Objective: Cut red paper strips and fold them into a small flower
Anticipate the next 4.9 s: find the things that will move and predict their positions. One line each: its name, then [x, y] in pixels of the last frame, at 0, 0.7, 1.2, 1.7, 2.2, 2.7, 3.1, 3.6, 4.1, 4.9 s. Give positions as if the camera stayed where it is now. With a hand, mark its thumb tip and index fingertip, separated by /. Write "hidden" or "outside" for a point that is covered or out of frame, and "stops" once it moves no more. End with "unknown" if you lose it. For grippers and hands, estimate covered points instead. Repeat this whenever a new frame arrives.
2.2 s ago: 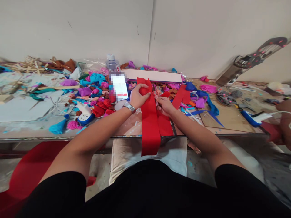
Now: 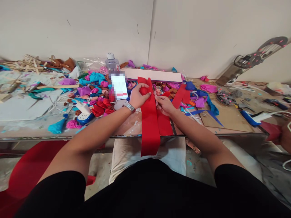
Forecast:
left hand: [149, 93]/[148, 88] [150, 93]/[148, 87] [150, 88]/[142, 79] [150, 89]/[149, 88] [149, 92]/[150, 91] [150, 92]/[151, 89] stops

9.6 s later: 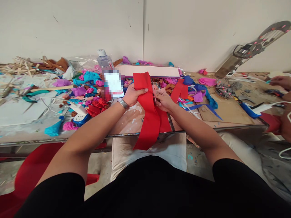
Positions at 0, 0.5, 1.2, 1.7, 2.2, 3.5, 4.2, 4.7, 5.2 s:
left hand: [149, 91]/[147, 86] [149, 91]/[147, 86] [147, 86]/[146, 84] [147, 86]/[145, 84] [144, 83]/[140, 77] [142, 81]/[142, 80] [144, 83]/[143, 81] [146, 86]/[143, 82] [142, 82]/[137, 79]
right hand: [151, 89]/[155, 97] [153, 87]/[156, 97] [154, 90]/[154, 94] [153, 91]/[153, 94] [151, 94]/[149, 94] [152, 93]/[154, 94] [153, 92]/[154, 93] [152, 93]/[152, 91] [151, 92]/[152, 91]

